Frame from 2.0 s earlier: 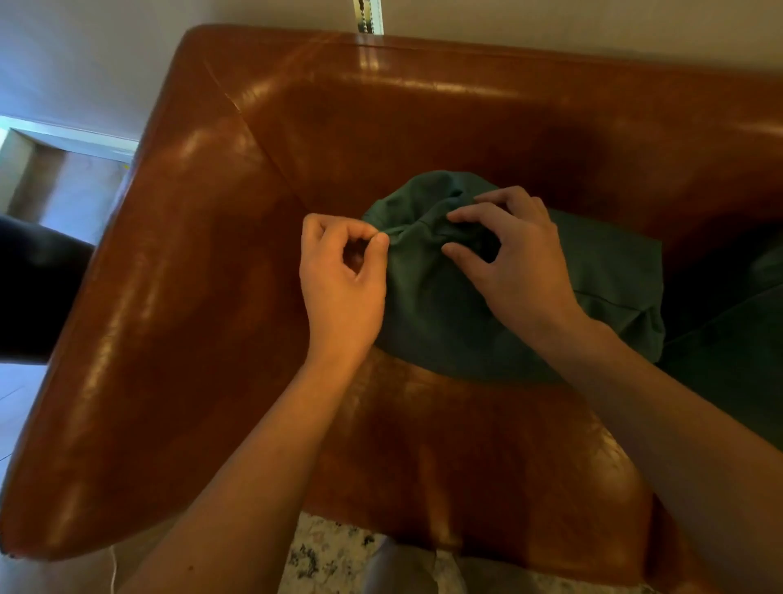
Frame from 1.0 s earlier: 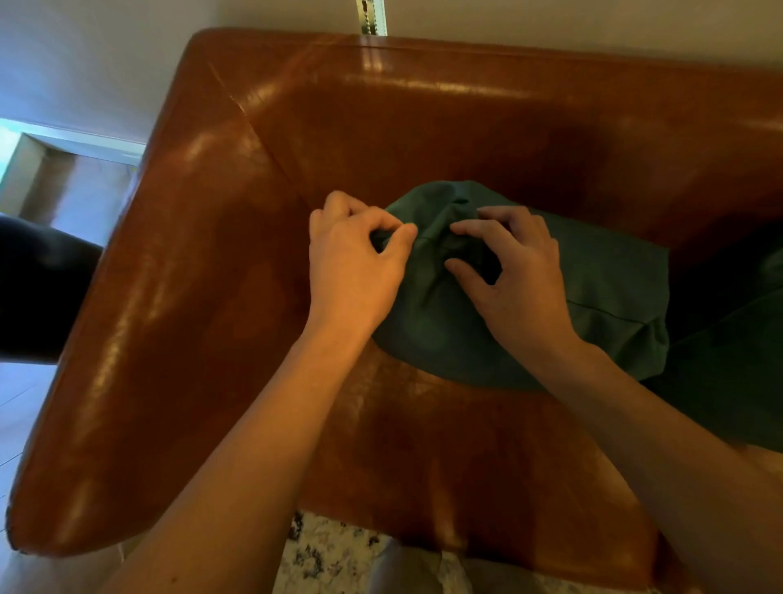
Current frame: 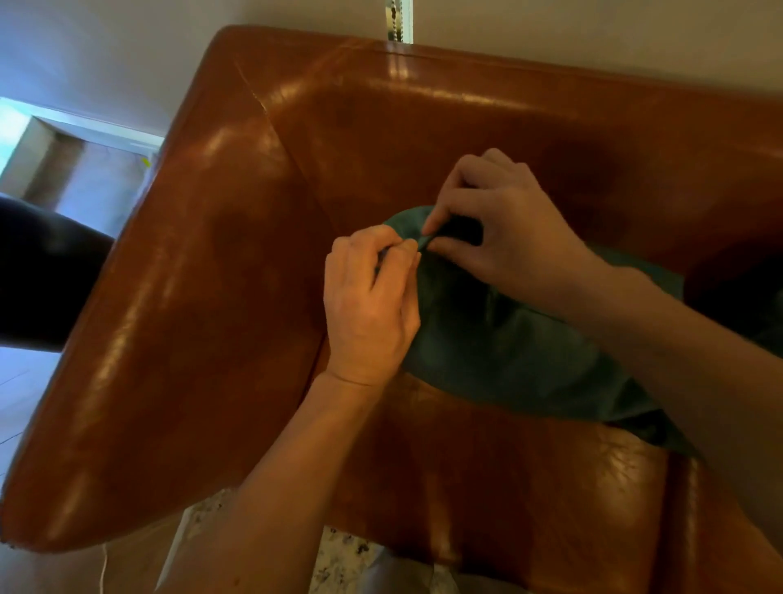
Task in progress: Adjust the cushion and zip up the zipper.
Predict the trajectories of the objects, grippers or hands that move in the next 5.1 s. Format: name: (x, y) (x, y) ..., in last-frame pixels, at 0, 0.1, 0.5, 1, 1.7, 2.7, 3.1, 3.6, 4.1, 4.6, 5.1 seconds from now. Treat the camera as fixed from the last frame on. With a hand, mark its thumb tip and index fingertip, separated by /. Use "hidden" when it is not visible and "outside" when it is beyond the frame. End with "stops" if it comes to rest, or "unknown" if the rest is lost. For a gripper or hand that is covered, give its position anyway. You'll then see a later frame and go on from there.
left hand: (403, 247)/(402, 245) (410, 249)/(408, 246) (422, 235)/(426, 219) (425, 239)/(429, 241) (429, 197)/(444, 209) (425, 195)/(419, 224) (436, 207)/(428, 222) (450, 218)/(448, 210) (436, 228)/(433, 190) (434, 230)/(432, 231) (429, 227)/(399, 236)
right hand: (428, 246)/(429, 230) (436, 239)/(443, 230) (458, 243)/(460, 240) (464, 248)/(463, 245) (417, 241)/(445, 242) (439, 230)/(436, 238) (443, 226)/(448, 234) (470, 203)/(450, 190) (461, 204)/(446, 180) (452, 214)/(459, 212) (450, 194)/(441, 188)

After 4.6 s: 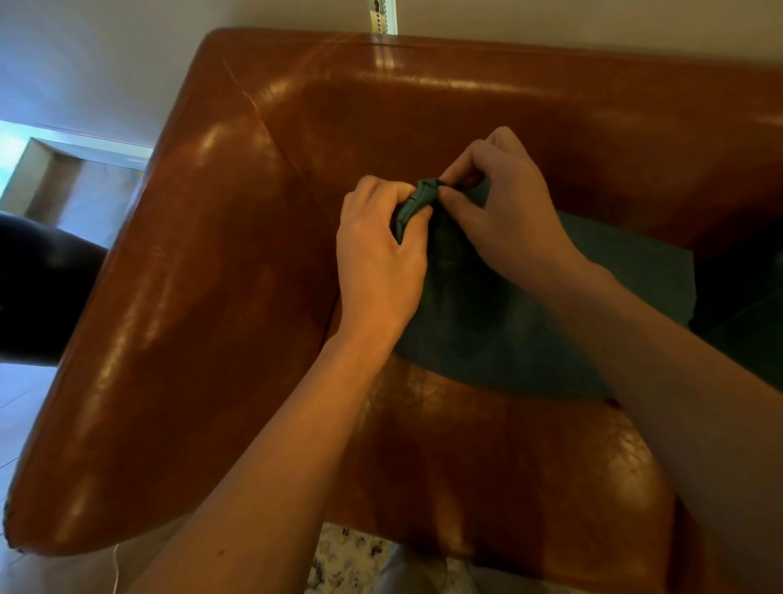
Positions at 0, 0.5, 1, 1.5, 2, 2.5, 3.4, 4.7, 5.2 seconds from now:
dark green cushion: (532, 301) (532, 293) (526, 279) (508, 288) (531, 272) (558, 269) (546, 261) (549, 273) (556, 269)
left hand: (425, 205)/(423, 206) (420, 202)/(391, 214) (431, 199)/(396, 174) (696, 343)/(697, 301) (646, 281)/(643, 275) (653, 258)/(644, 265) (651, 240)/(644, 250) (633, 244)/(619, 251) (676, 271)/(660, 275)
right hand: (442, 189)/(449, 186) (440, 170)/(430, 165) (609, 265)/(618, 245) (679, 330)/(664, 312) (659, 320)/(672, 334) (669, 298)/(671, 304) (683, 291)/(674, 293) (637, 294)/(642, 299) (668, 296)/(684, 300)

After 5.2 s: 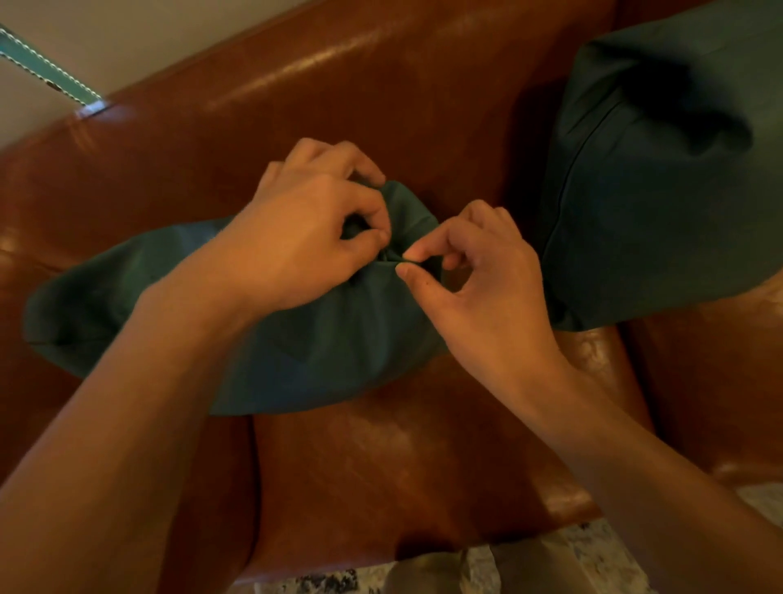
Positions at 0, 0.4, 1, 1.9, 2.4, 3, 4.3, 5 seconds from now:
dark green cushion: (245, 306) (247, 301) (244, 309) (254, 304) (251, 289) (293, 311) (303, 274) (291, 289)
left hand: (391, 232)/(391, 239) (361, 203)/(360, 211) (371, 236)/(373, 230) (433, 165)/(444, 174) (387, 195)/(367, 151) (253, 286)/(226, 239) (250, 249)/(222, 213) (49, 372)/(39, 346)
right hand: (395, 264)/(408, 262) (413, 252)/(421, 259) (430, 213)/(426, 226) (431, 215)/(452, 214) (414, 165)/(425, 204) (237, 282)/(251, 234) (264, 253)/(273, 198) (197, 298)/(217, 218)

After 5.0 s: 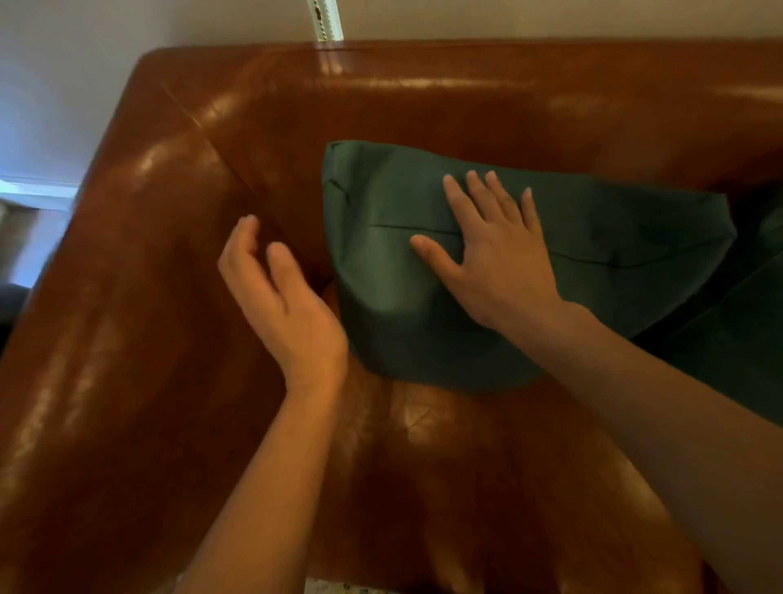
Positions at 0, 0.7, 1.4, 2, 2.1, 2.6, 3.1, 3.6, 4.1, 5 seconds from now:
dark green cushion: (502, 263) (487, 258) (495, 257) (515, 268) (495, 265) (473, 263) (463, 257) (421, 239) (407, 233) (408, 240)
left hand: (272, 244)/(257, 218) (351, 320)/(337, 284) (349, 337)/(350, 340) (521, 229)/(519, 172) (514, 227)/(499, 183) (497, 203)/(473, 172) (569, 203)/(532, 157) (604, 225)/(562, 173) (573, 210)/(535, 161) (597, 229)/(559, 176)
right hand: (418, 236)/(452, 175) (429, 225)/(453, 174) (429, 220)/(453, 173) (537, 205)/(533, 176) (533, 224)/(537, 195) (674, 242)/(627, 230) (596, 291)/(563, 282) (547, 366)/(516, 376) (551, 348)/(514, 355) (539, 349)/(539, 356)

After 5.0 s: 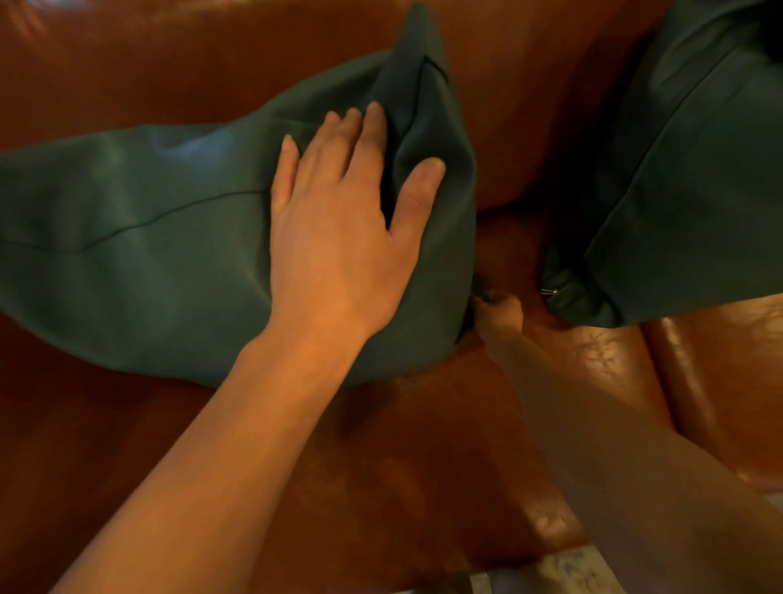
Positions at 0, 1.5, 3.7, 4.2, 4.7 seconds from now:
dark green cushion: (251, 233) (268, 241) (349, 232) (292, 263) (313, 251)
left hand: (424, 154)/(367, 92) (477, 175)/(415, 114) (236, 325)/(263, 321) (335, 383)/(344, 367) (385, 274)/(356, 203)
right hand: (469, 296)/(472, 303) (468, 273)/(450, 278) (232, 237)/(247, 146) (227, 121)/(229, 52) (502, 232)/(477, 236)

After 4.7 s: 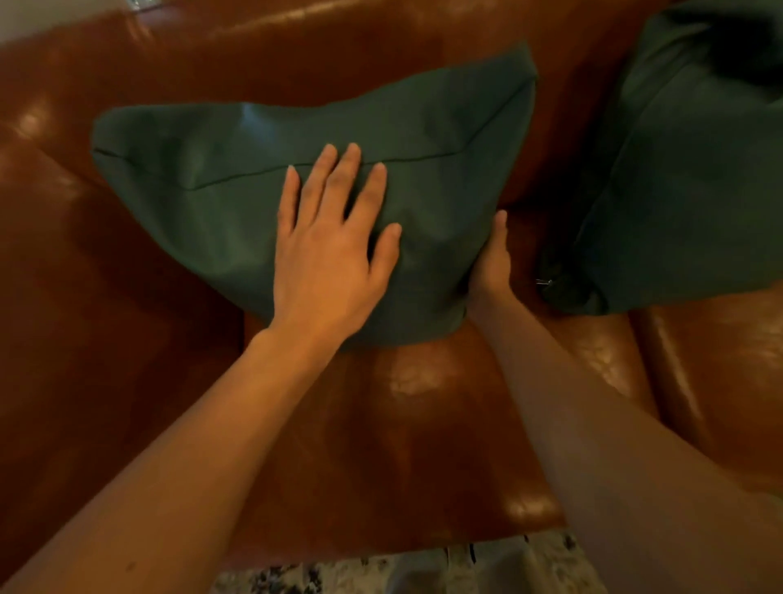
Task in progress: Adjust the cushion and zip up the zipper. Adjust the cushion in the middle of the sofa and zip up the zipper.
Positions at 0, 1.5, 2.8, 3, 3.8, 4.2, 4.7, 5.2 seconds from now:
dark green cushion: (336, 206) (331, 227) stops
dark green cushion: (679, 171) (679, 171) (679, 171) (696, 183) (694, 195) (697, 192) stops
left hand: (391, 220)/(373, 166) (451, 486)/(459, 468) (752, 194)/outside (725, 156)/(755, 147) (690, 36)/(683, 37) (653, 43)/(666, 27) (691, 37)/(681, 39) (671, 16)/outside
right hand: (497, 214)/(478, 222) (586, 427)/(561, 415) outside outside outside/(768, 8) outside/(758, 16) (778, 11)/(747, 16) outside/(749, 19)

